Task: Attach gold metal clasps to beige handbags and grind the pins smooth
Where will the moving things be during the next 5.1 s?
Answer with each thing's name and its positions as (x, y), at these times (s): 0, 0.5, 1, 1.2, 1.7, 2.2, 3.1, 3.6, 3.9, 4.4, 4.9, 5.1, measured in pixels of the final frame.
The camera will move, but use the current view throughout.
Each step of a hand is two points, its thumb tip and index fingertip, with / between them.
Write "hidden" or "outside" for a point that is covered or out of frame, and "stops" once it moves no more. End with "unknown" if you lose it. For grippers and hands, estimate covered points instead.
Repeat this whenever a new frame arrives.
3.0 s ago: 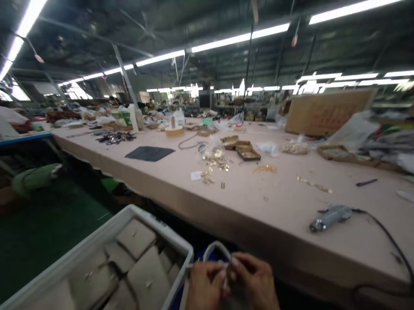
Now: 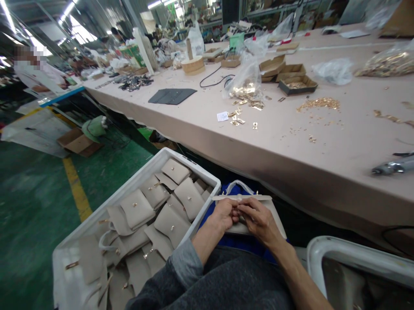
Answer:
beige handbag: (249, 220) (253, 222) (252, 226) (252, 225) (249, 225) (248, 221) (245, 210) (243, 212) (243, 207) (242, 208) (241, 208) (241, 213)
gold metal clasp: (243, 203) (244, 199) (250, 203) (250, 204) (249, 204) (246, 199) (239, 196) (236, 195) stops
gold clasp backing plate: hidden hidden hidden hidden hidden hidden hidden hidden hidden hidden (236, 119) (235, 167)
right hand: (244, 212)/(236, 209) (251, 197)/(249, 199) (251, 197)/(249, 195) (250, 197)/(249, 196) (248, 194)/(249, 197) (244, 195)/(246, 195) (258, 133)/(258, 134) (261, 121)/(262, 115) (248, 118)/(249, 116) unknown

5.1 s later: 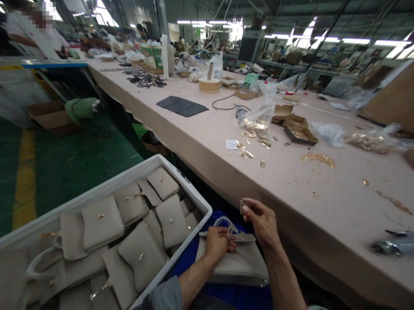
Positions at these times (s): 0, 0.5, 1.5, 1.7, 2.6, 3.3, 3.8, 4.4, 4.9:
beige handbag: (234, 259) (235, 266) (235, 268) stops
gold metal clasp: (230, 232) (234, 235) (234, 238) (234, 239) (235, 238) hidden hidden hidden hidden
gold clasp backing plate: (242, 207) (244, 226) (237, 234) (236, 235) (235, 236) hidden hidden hidden hidden
left hand: (233, 234)/(233, 232) (238, 236)/(239, 235) (240, 240)/(241, 239) (240, 239)/(241, 240) (238, 240)/(241, 241) (237, 239)/(239, 238) (235, 244)/(239, 241) (233, 245)/(237, 243) (235, 241)/(238, 242)
right hand: (245, 205)/(244, 199) (247, 223)/(245, 222) (238, 231)/(238, 230) (237, 231)/(236, 231) (238, 232)/(237, 232) (234, 233)/(235, 231) stops

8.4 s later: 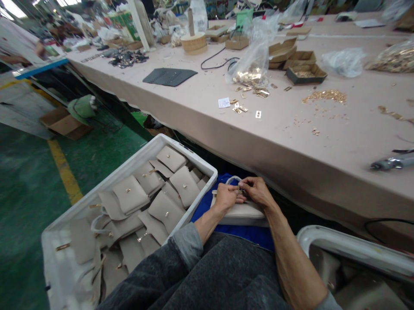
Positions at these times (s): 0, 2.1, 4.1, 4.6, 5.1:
beige handbag: (243, 211) (252, 203) hidden hidden hidden
gray corded rotary tool: (398, 162) outside outside outside outside
right hand: (240, 184)/(240, 187) outside outside outside outside

